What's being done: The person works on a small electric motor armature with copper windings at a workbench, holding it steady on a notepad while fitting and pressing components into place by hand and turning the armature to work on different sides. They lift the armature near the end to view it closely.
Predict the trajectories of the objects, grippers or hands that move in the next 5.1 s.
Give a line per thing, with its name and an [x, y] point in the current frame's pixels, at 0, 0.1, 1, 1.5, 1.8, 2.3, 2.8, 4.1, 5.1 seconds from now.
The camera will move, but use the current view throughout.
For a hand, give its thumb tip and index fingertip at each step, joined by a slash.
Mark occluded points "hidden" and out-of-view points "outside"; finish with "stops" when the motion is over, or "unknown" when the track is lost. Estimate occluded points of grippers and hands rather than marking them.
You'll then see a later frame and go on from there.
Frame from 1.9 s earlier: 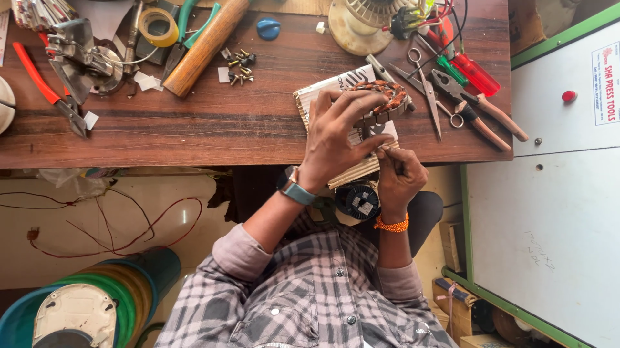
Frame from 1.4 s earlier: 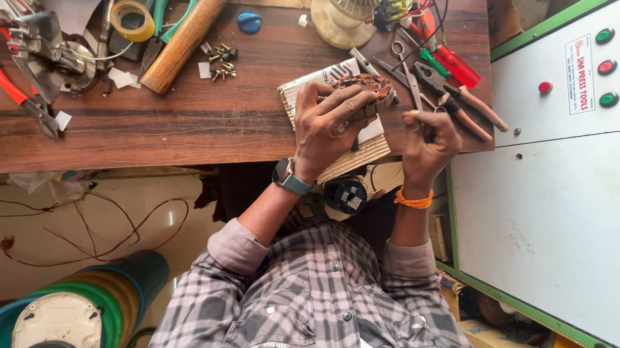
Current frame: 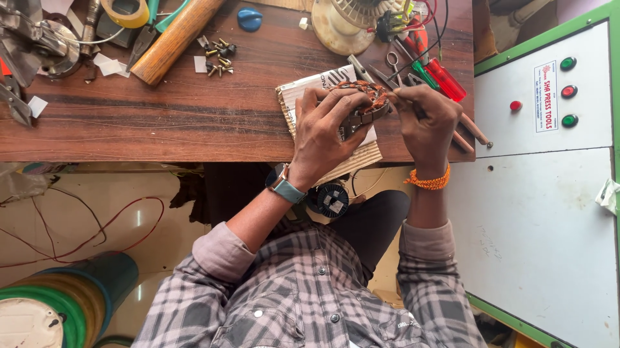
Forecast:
left hand: [370, 127]/[368, 95] [370, 129]/[366, 96] [368, 110]/[360, 29] [362, 114]/[358, 43] [348, 114]/[355, 91] [371, 123]/[372, 99] [369, 124]/[368, 99] [364, 100]/[359, 45] [338, 105]/[343, 57]
right hand: [390, 94]/[396, 95] [384, 90]/[388, 89] [375, 79]/[380, 77] [359, 135]/[363, 135] [350, 138]/[351, 136] [387, 129]/[390, 130] [379, 104]/[391, 104] [376, 127]/[375, 131] [344, 144]/[343, 145]

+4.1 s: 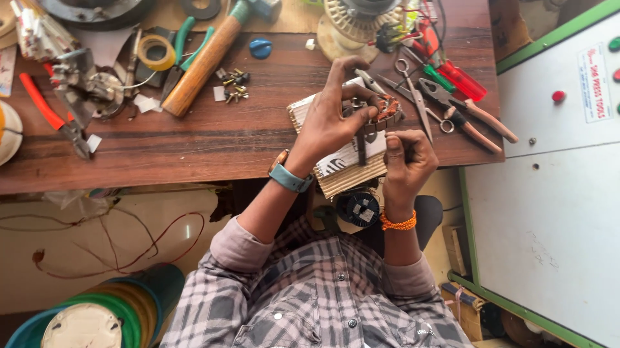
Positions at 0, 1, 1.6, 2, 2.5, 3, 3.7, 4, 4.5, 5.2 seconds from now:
left hand: [376, 110]/[364, 59] [350, 117]/[350, 72] [386, 145]/[384, 109] [380, 135]/[381, 108] [382, 135]/[382, 108] [379, 105]/[350, 47] [374, 123]/[364, 82] [383, 132]/[385, 106] [379, 130]/[382, 106] [366, 119]/[349, 63]
right hand: [390, 136]/[391, 139] [361, 155]/[360, 155] [385, 155]/[385, 156] [405, 142]/[406, 140] [408, 96]/[417, 92] [388, 82]/[396, 79] [371, 143]/[378, 146] [391, 141]/[396, 142] [400, 109]/[406, 110] [374, 132]/[382, 133]

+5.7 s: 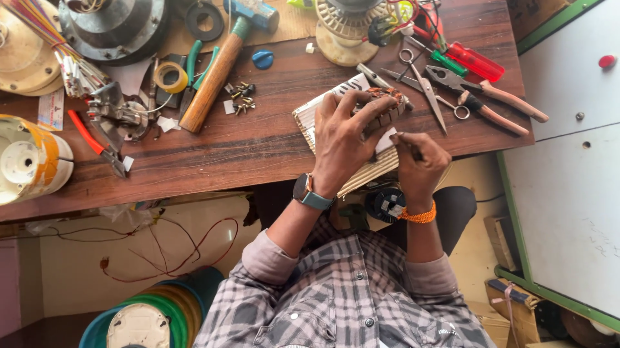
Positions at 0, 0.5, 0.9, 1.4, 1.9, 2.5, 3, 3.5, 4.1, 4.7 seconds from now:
motor armature with copper windings and shaft: [379, 107] [375, 108] [366, 112] [359, 101] [359, 102] [366, 114] [364, 115] [370, 112] stops
left hand: [389, 129]/[391, 99] [387, 126]/[388, 100] [365, 99]/[341, 52] [361, 103]/[336, 54] [350, 111]/[336, 69] [353, 124]/[345, 90] [346, 128]/[334, 104] [378, 138]/[372, 106] [381, 135]/[377, 110] [382, 115]/[347, 51]
right hand: [395, 135]/[399, 136] [408, 106]/[413, 105] [382, 87]/[380, 80] [377, 99]/[379, 92] [356, 130]/[362, 127] [364, 146]/[371, 147] [356, 153]/[363, 154] [382, 155]/[385, 152] [405, 103]/[415, 103] [384, 88]/[394, 86]

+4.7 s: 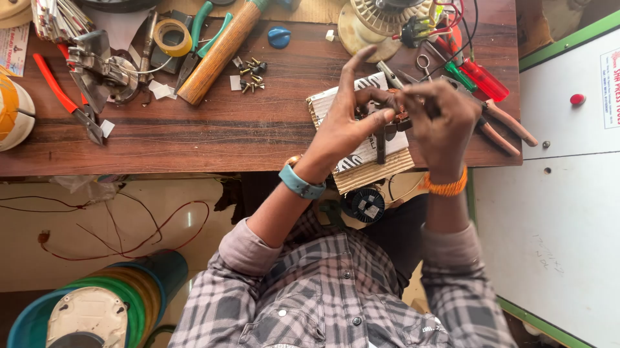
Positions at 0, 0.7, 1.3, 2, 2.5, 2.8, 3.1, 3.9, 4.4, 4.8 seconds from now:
left hand: [396, 116]/[369, 46] [398, 123]/[395, 88] [374, 134]/[390, 107] [376, 109]/[353, 53] [375, 117]/[360, 60] [367, 121]/[360, 82] [391, 141]/[390, 104] [388, 134]/[385, 111] [390, 133]/[396, 111] [395, 113]/[363, 44]
right hand: [400, 90]/[410, 90] [386, 133]/[391, 132] [411, 128]/[416, 129] [398, 95]/[399, 90] [387, 124]/[397, 125] [373, 141]/[380, 143] [382, 143]/[388, 147] [407, 123]/[418, 124] [411, 96]/[414, 98] [399, 92]/[406, 93]

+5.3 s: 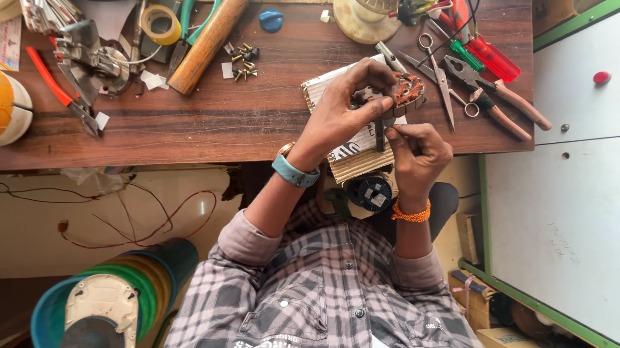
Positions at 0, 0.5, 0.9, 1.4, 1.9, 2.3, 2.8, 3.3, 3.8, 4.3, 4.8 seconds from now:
motor armature with copper windings and shaft: [391, 96] [393, 95] [388, 96] [386, 102] [388, 96] [387, 97] [385, 97] [387, 97] [381, 99] [378, 101] [372, 95]
left hand: [389, 103]/[391, 84] [403, 119]/[411, 91] [399, 119]/[404, 92] [388, 89]/[352, 26] [375, 107]/[354, 41] [368, 108]/[355, 59] [386, 117]/[369, 62] [371, 113]/[385, 104] [363, 111]/[364, 106] [356, 113]/[359, 107] [365, 115]/[374, 88]
right hand: [390, 128]/[397, 131] [418, 123]/[423, 128] [419, 96]/[427, 96] [392, 67]/[396, 63] [384, 128]/[394, 125] [377, 137]/[382, 141] [380, 136]/[384, 135] [368, 132]/[373, 130] [384, 141]/[372, 142] [390, 136]/[383, 139] [377, 132]/[375, 130]

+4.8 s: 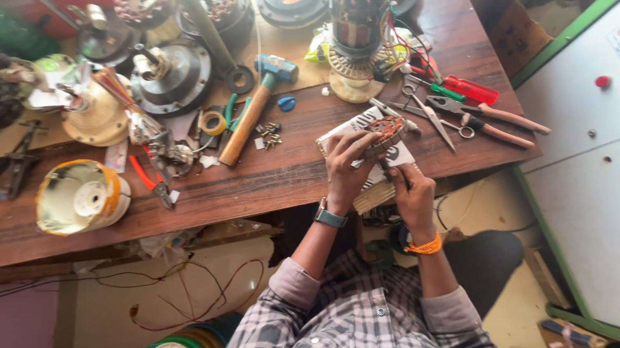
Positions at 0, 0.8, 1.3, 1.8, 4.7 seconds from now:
motor armature with copper windings and shaft: [380, 136] [349, 158] [321, 137] [341, 122] hidden
left hand: [379, 154]/[379, 130] [356, 159]/[351, 144] [322, 141]/[300, 131] [350, 147]/[343, 130] unknown
right hand: [394, 167]/[394, 167] [463, 199]/[455, 209] [403, 239]/[402, 230] [401, 231]/[403, 227] [348, 257]/[351, 252]

